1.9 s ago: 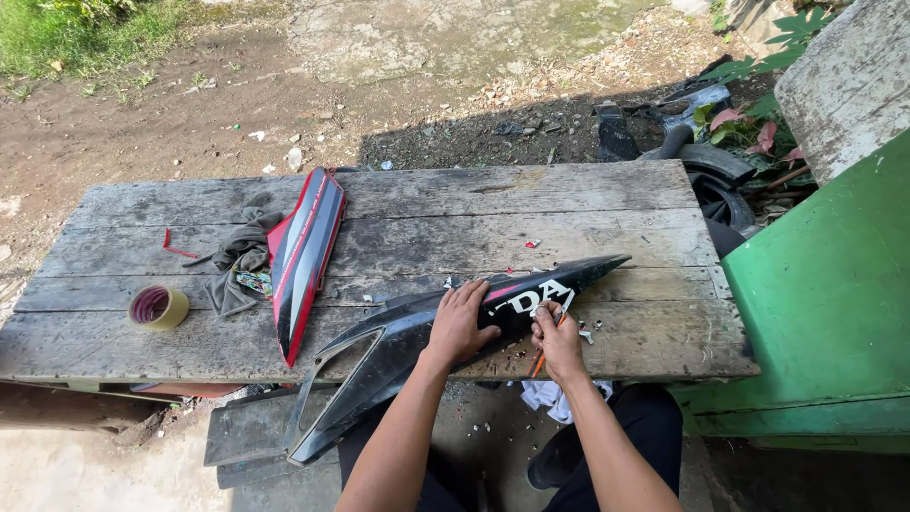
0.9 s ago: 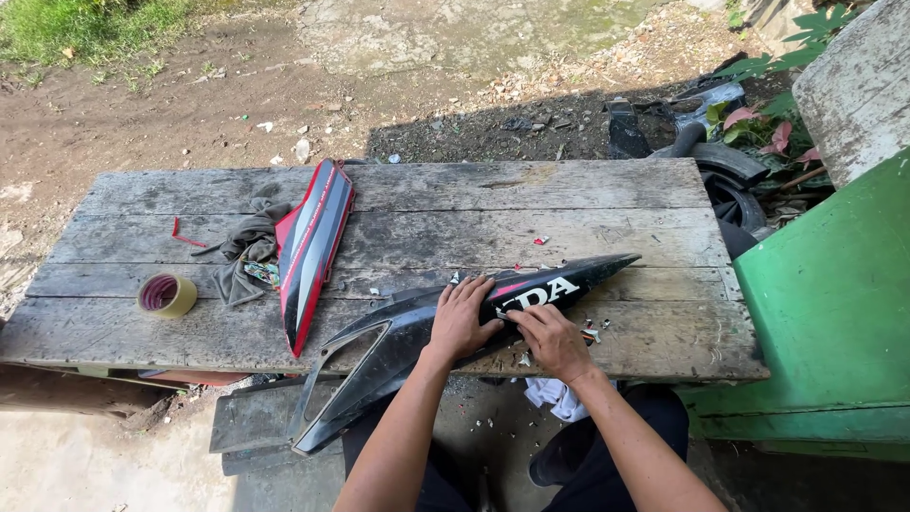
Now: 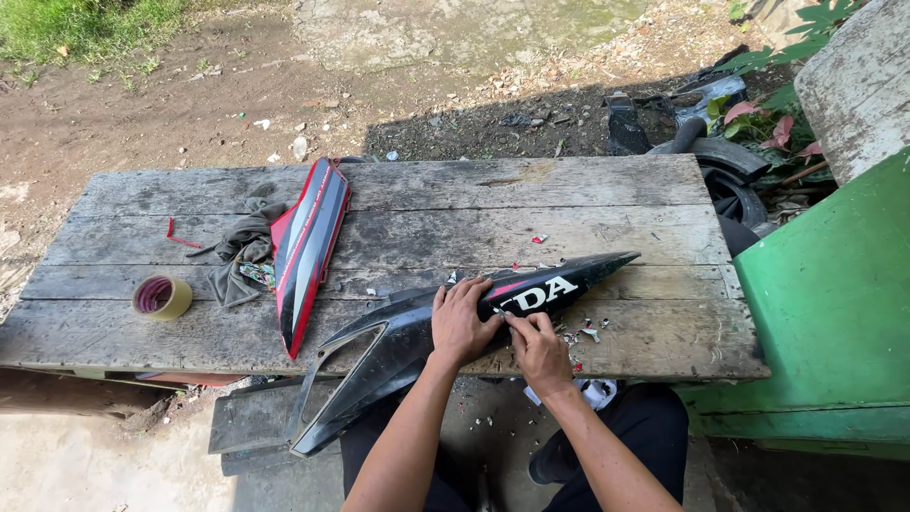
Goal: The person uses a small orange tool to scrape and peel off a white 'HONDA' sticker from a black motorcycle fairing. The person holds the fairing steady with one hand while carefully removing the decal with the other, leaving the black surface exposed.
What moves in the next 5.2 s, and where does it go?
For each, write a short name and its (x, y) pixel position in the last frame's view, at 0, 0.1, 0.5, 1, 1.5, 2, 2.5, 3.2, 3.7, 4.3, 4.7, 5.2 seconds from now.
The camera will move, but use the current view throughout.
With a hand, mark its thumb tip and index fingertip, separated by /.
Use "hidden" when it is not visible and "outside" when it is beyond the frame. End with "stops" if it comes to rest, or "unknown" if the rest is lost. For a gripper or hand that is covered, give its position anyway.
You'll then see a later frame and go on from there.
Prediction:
small orange cutter knife: hidden hidden hidden hidden hidden hidden hidden hidden hidden hidden (505, 308) (533, 288)
right hand: (515, 327)/(505, 317) (512, 330)/(505, 320) (516, 333)/(504, 323) (511, 329)/(505, 319) (513, 324)/(503, 317) (509, 329)/(503, 316) (507, 323)/(497, 316) (508, 332)/(500, 321) (505, 325)/(497, 317) (518, 328)/(508, 318) (497, 309)/(500, 300) (516, 292)/(513, 295)

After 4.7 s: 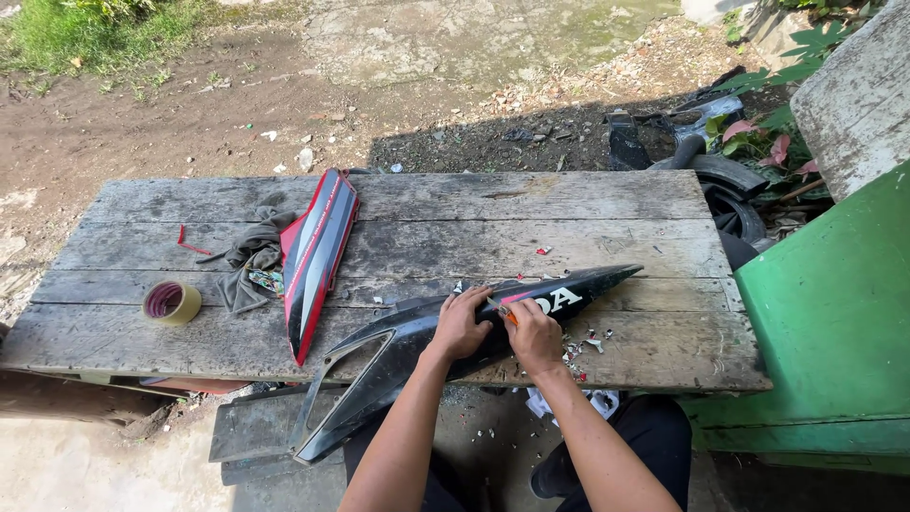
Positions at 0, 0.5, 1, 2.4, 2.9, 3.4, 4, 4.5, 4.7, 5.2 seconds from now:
small orange cutter knife: (508, 314) (535, 295) hidden hidden hidden hidden hidden hidden hidden hidden
right hand: (500, 315)/(503, 306) (519, 299)/(516, 302) (525, 328)/(525, 312) (513, 331)/(509, 323) (511, 328)/(501, 321) (509, 330)/(503, 322) (517, 328)/(511, 321) (521, 331)/(513, 321) (505, 329)/(498, 320) (510, 327)/(502, 319)

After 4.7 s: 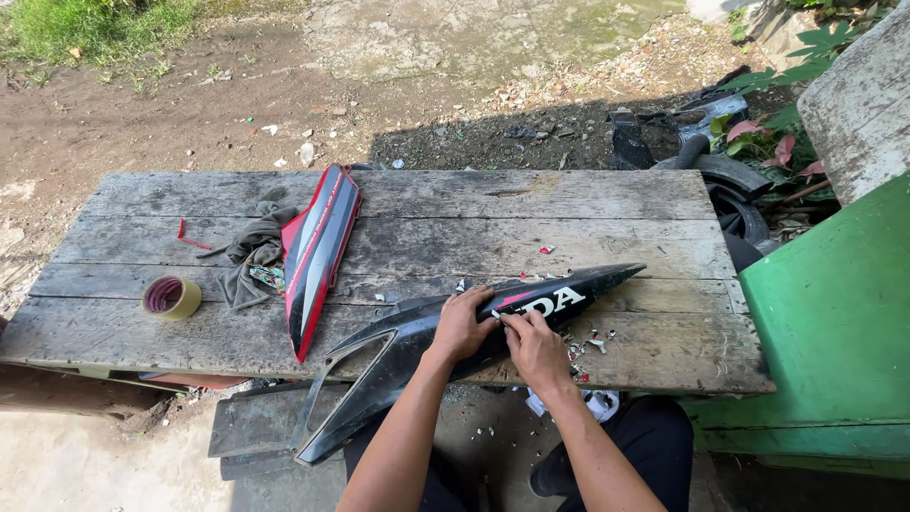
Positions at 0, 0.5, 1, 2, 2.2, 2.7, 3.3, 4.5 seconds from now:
right hand: (507, 329)/(500, 320) (512, 328)/(504, 319) (521, 327)/(515, 319) (512, 330)/(505, 322) (510, 325)/(502, 320) (517, 324)/(509, 318) (514, 320)/(507, 317) (506, 298)/(511, 296)

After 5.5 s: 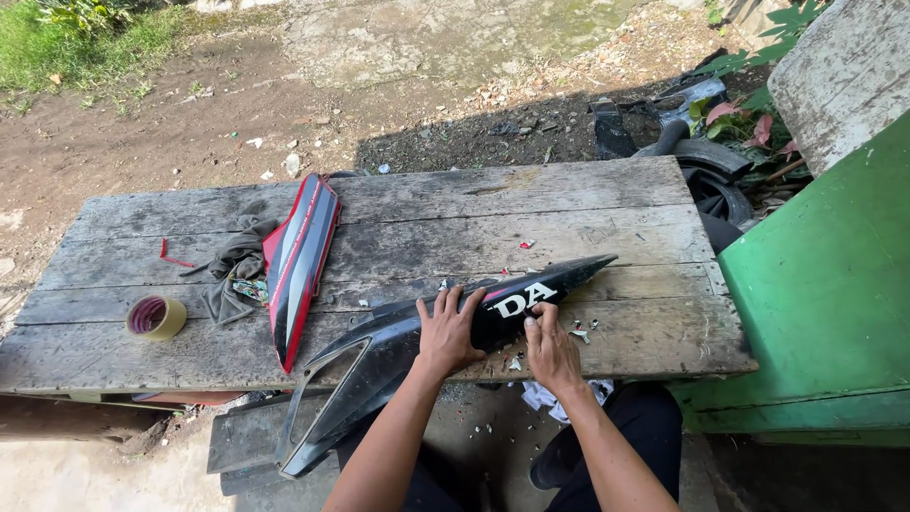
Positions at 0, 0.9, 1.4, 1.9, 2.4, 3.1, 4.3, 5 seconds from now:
small orange cutter knife: hidden hidden hidden hidden hidden (517, 316) (504, 302) (549, 325)
left hand: (481, 356)/(480, 289) (504, 328)/(485, 284) (507, 326)/(485, 288) (504, 328)/(487, 288) (506, 324)/(486, 288) (496, 315)/(488, 284) (497, 334)/(487, 285) (498, 335)/(487, 287)
right hand: (530, 319)/(534, 312) (516, 330)/(509, 324) (514, 335)/(510, 331) (514, 334)/(509, 329) (514, 335)/(511, 329) (510, 320)/(510, 305) (509, 302)/(507, 305) (536, 288)/(533, 287)

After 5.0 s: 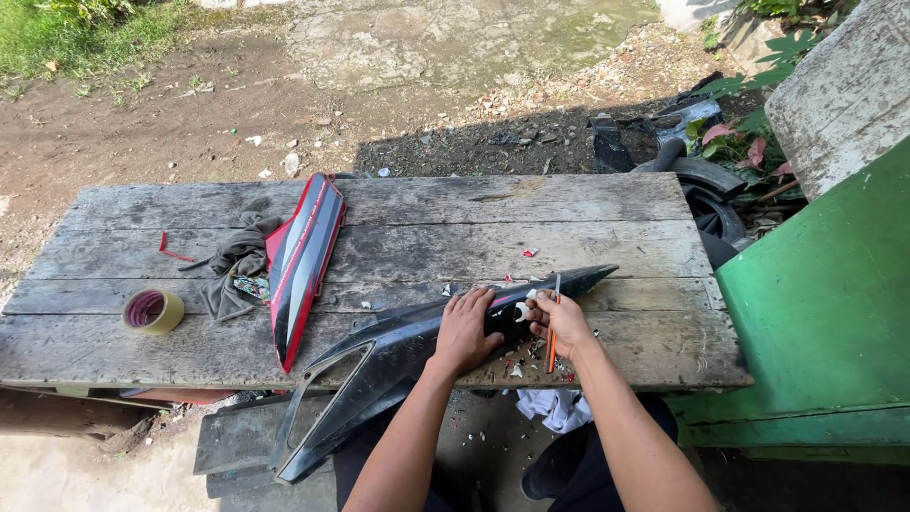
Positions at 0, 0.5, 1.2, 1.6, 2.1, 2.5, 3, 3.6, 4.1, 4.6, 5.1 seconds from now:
small orange cutter knife: (552, 333) (515, 319) hidden hidden hidden (550, 345) (553, 332) (547, 338) (542, 342) (580, 328) hidden
left hand: (501, 340)/(492, 292) (502, 340)/(492, 291) (504, 350)/(495, 288) (504, 349)/(494, 288) (505, 351)/(495, 290) (505, 352)/(496, 290) (505, 350)/(496, 289) (515, 341)/(506, 284) (523, 343)/(516, 286) (522, 344)/(516, 286) (498, 339)/(479, 287)
right hand: (540, 295)/(537, 294) (511, 322)/(516, 312) (523, 312)/(522, 315) (515, 317)/(522, 300) (523, 308)/(521, 308) (529, 306)/(525, 307) (536, 301)/(532, 299) (523, 310)/(548, 292) (544, 306)/(541, 305) (600, 288)/(598, 290) (516, 344)/(526, 330)

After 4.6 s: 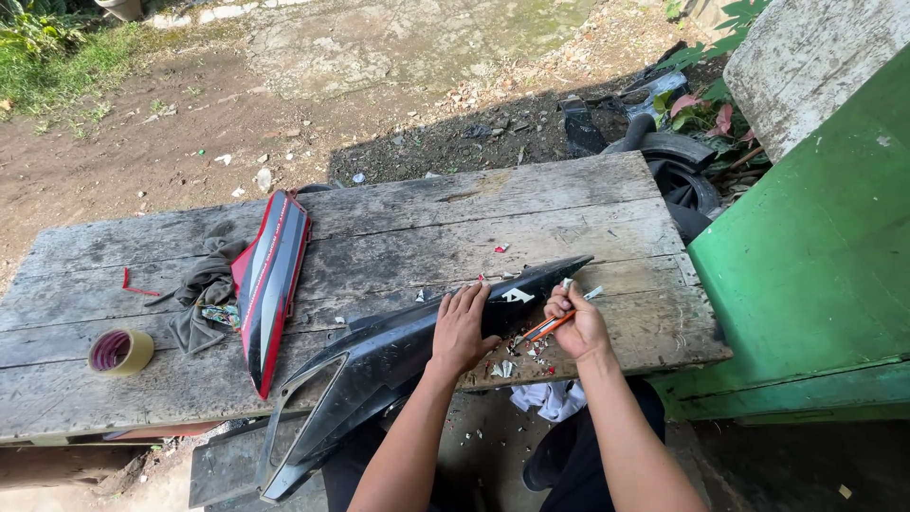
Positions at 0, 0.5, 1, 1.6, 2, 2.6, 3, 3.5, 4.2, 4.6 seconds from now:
small orange cutter knife: (555, 321) hidden hidden hidden hidden (468, 317) (495, 320) (469, 308) (467, 303) hidden
left hand: (498, 343)/(487, 285) (473, 341)/(451, 290) (466, 334)/(450, 294) (466, 324)/(449, 296) (467, 324)/(448, 297) (456, 322)/(452, 295) (450, 339)/(451, 294) (457, 337)/(451, 296) stops
right hand: (570, 279)/(568, 282) (491, 344)/(501, 328) (486, 328)/(477, 324) (484, 329)/(476, 325) (482, 333)/(475, 327) (470, 321)/(467, 310) (464, 314)/(470, 311) (468, 310)/(471, 304) (471, 310)/(471, 303) (485, 310)/(480, 305)

